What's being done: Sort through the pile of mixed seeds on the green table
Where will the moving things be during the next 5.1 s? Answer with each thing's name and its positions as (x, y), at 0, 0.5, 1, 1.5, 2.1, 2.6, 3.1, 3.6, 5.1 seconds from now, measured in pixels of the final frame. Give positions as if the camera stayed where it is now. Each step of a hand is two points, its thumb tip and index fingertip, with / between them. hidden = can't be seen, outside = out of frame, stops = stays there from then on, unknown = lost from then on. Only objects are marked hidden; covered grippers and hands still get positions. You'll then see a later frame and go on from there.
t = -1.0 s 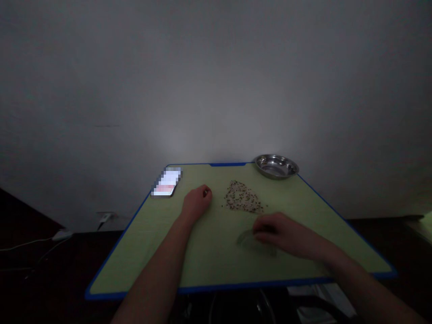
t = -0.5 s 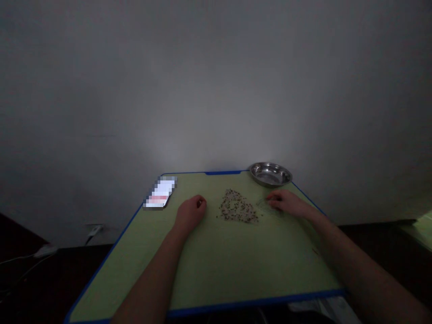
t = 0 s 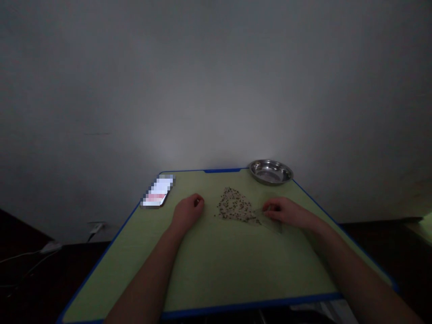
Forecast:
clear plastic protractor: (268, 220) (261, 237) (270, 211) (271, 222) (270, 224) (273, 231) (274, 238) (278, 241) (280, 245)
right hand: (265, 213)/(263, 213) (261, 229)/(256, 226) (267, 202)/(266, 205) (264, 214)/(264, 220) (262, 213)/(261, 217) (262, 222)/(261, 226) (263, 230)/(263, 234) (267, 233)/(268, 236) (268, 238)/(268, 241)

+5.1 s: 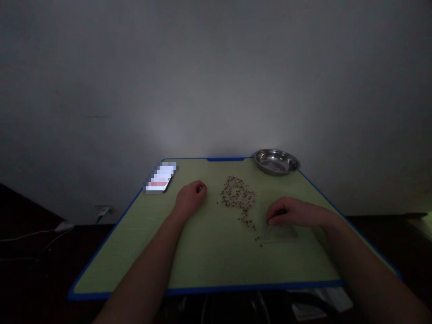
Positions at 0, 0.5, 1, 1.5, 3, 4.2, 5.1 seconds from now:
clear plastic protractor: (280, 232) (261, 230) (262, 236) (253, 217) (276, 230) (264, 227) (262, 235)
right hand: (269, 225)/(269, 228) (254, 223)/(253, 226) (253, 230)/(252, 232) (249, 209)/(249, 213) (268, 221)/(270, 227) (258, 216)/(257, 222) (252, 222)/(252, 229)

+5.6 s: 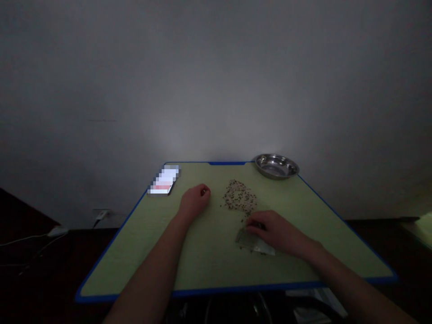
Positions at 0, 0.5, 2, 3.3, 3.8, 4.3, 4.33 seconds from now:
clear plastic protractor: (256, 242) (250, 214) (271, 198) (257, 236) (250, 263) (249, 271) (249, 271)
right hand: (249, 229)/(248, 234) (244, 204)/(245, 207) (267, 190)/(268, 193) (252, 227)/(252, 228) (244, 253)/(243, 253) (243, 265)/(240, 265) (243, 265)/(241, 265)

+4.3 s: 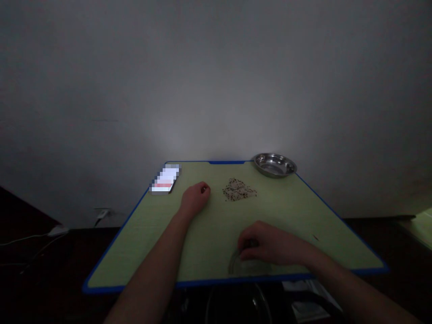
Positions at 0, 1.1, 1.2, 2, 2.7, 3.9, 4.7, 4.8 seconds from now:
clear plastic protractor: (248, 265) (236, 200) (237, 199) (228, 199) (237, 202) (247, 268) (251, 270) (252, 270)
right hand: (242, 259)/(240, 259) (237, 199)/(238, 201) (237, 198)/(238, 201) (226, 199)/(225, 199) (231, 198)/(232, 201) (257, 277)/(256, 284) (259, 278)/(261, 288) (260, 268)/(261, 276)

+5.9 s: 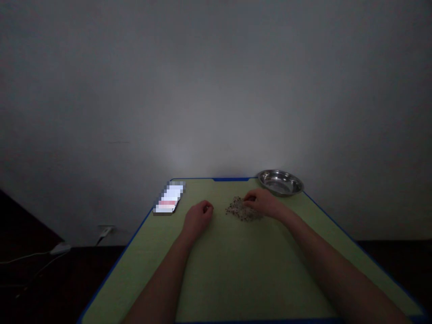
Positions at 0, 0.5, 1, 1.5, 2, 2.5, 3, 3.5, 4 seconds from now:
clear plastic protractor: (250, 210) (230, 194) (245, 211) (257, 232) (268, 236) (269, 261) (255, 231) (253, 250) (256, 230)
pile of mixed seeds: (240, 209) (240, 210) (239, 212) (243, 218) (246, 224) (245, 220) (242, 216) (241, 214) (241, 212)
right hand: (245, 202)/(244, 203) (235, 194)/(233, 195) (251, 214)/(249, 217) (264, 237)/(261, 241) (276, 241)/(271, 242) (265, 251)/(264, 255) (250, 220)/(251, 222) (251, 239)/(251, 244) (251, 220)/(251, 223)

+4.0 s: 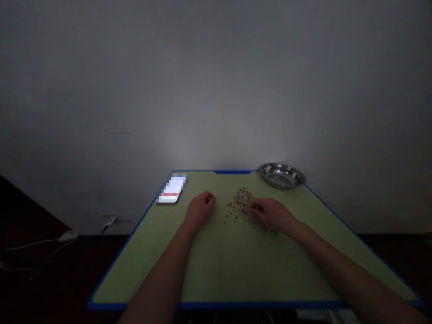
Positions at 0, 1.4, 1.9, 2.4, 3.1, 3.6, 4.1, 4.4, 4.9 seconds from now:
clear plastic protractor: (257, 221) (255, 217) (257, 218) (243, 212) (244, 215) (235, 209) (224, 230) (229, 247) (245, 274)
right hand: (252, 211)/(252, 214) (251, 207)/(252, 211) (251, 208)/(253, 212) (243, 206)/(246, 210) (242, 208)/(245, 211) (233, 203)/(236, 204) (221, 224)/(219, 223) (223, 242)/(221, 240) (239, 265)/(238, 262)

